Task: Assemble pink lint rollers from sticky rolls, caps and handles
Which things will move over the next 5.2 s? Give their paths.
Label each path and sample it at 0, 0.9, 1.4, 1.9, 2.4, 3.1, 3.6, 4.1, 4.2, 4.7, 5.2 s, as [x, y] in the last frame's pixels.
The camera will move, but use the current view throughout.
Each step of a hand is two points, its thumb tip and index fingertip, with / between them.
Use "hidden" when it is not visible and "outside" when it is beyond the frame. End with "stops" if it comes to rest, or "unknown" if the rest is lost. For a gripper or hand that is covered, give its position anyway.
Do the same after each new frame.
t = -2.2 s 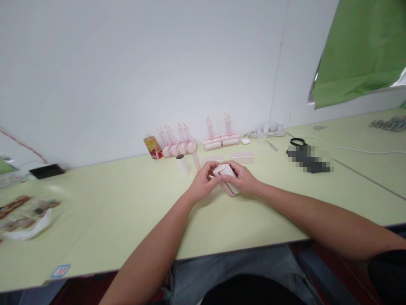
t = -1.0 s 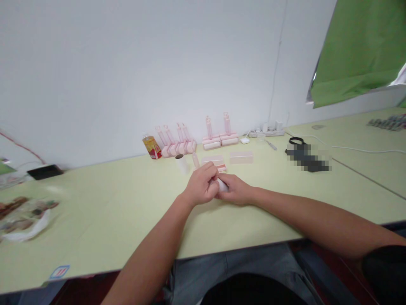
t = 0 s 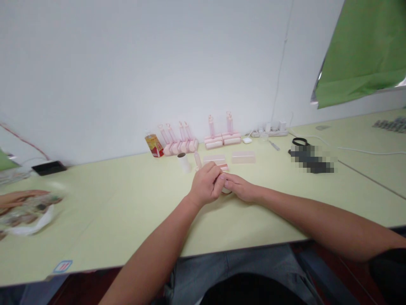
white sticky roll: [226, 188] hidden hidden hidden hidden hidden [230, 178] stops
left hand: [224, 177]/[220, 181] [227, 177]/[225, 179] [228, 176]/[226, 180] [227, 174]/[226, 178] [227, 174]/[226, 178] [227, 175]/[223, 181] [229, 177]/[229, 167] [226, 174]/[226, 165] stops
right hand: [222, 184]/[214, 184] [220, 182]/[219, 186] [222, 182]/[219, 187] [221, 180]/[215, 185] [222, 179]/[219, 185] [221, 180]/[218, 185] [229, 169]/[223, 174] stops

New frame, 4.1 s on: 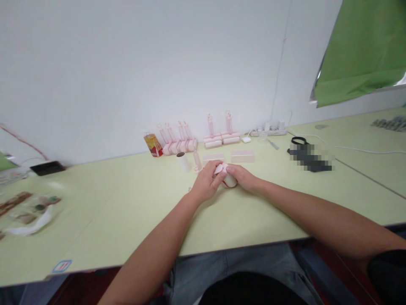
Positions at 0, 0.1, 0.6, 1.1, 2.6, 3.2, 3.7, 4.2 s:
white sticky roll: [228, 177] [228, 176] [228, 177] [228, 178] [228, 176] [226, 176] [226, 171] [227, 167]
left hand: [225, 173]/[225, 164] [223, 172]/[224, 165] [223, 172]/[224, 166] [224, 175]/[224, 167] [219, 172]/[219, 165] [220, 170]/[220, 164] [217, 168]/[218, 164] [216, 166]/[217, 164]
right hand: [226, 168]/[221, 174] [226, 168]/[221, 175] [226, 168]/[221, 175] [226, 169]/[221, 175] [231, 167]/[220, 169] [226, 170]/[219, 170] [223, 174]/[220, 167] [224, 173]/[223, 165]

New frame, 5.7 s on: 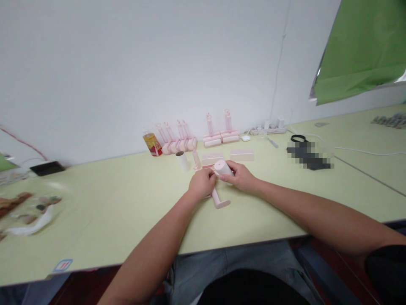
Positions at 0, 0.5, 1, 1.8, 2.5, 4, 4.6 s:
white sticky roll: [223, 169] [224, 172] [218, 165] [216, 169] stops
left hand: [215, 175]/[215, 178] [223, 173]/[221, 163] [211, 162]/[204, 161] [204, 158]/[200, 162] [204, 160]/[204, 168] stops
right hand: [221, 178]/[218, 167] [220, 182]/[215, 169] [228, 164]/[224, 160] [226, 170]/[221, 165] [226, 173]/[219, 166] stops

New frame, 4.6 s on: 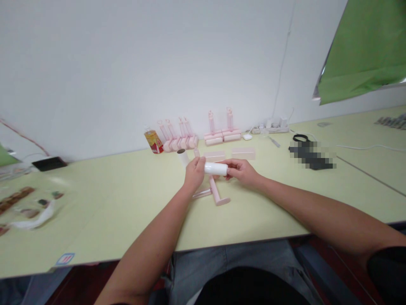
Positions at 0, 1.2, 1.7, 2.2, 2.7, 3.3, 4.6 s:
white sticky roll: [216, 169] [215, 169] [215, 169] [216, 169] [215, 169] [218, 177] [215, 173]
left hand: [204, 158]/[204, 167] [203, 158]/[205, 166] [203, 158]/[206, 166] [204, 158]/[207, 165] [203, 158]/[205, 167] [210, 164]/[211, 171] [205, 161]/[205, 169]
right hand: [226, 172]/[219, 165] [226, 171]/[220, 164] [226, 171]/[221, 164] [227, 173]/[219, 165] [225, 168]/[220, 166] [226, 164]/[226, 170] [225, 177]/[216, 170]

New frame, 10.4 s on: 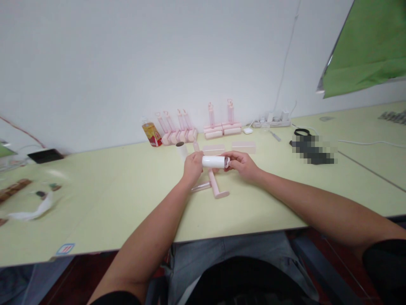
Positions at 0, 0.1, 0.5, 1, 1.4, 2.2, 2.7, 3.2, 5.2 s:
pink end cap: [227, 163] [227, 162] [227, 162] [227, 164] [226, 165] [228, 170] [235, 175] [236, 177] hidden
left hand: [202, 153]/[204, 161] [202, 152]/[204, 160] [202, 151]/[200, 155] [202, 151]/[198, 157] [202, 151]/[198, 157] [203, 151]/[199, 158] [205, 152]/[200, 158] [203, 151]/[199, 157] [198, 148]/[194, 155]
right hand: [229, 164]/[221, 157] [229, 164]/[222, 157] [228, 164]/[222, 157] [228, 167]/[218, 159] [228, 168]/[217, 160] [227, 166]/[218, 161] [223, 159]/[218, 164] [220, 165]/[217, 164] [244, 153]/[241, 145]

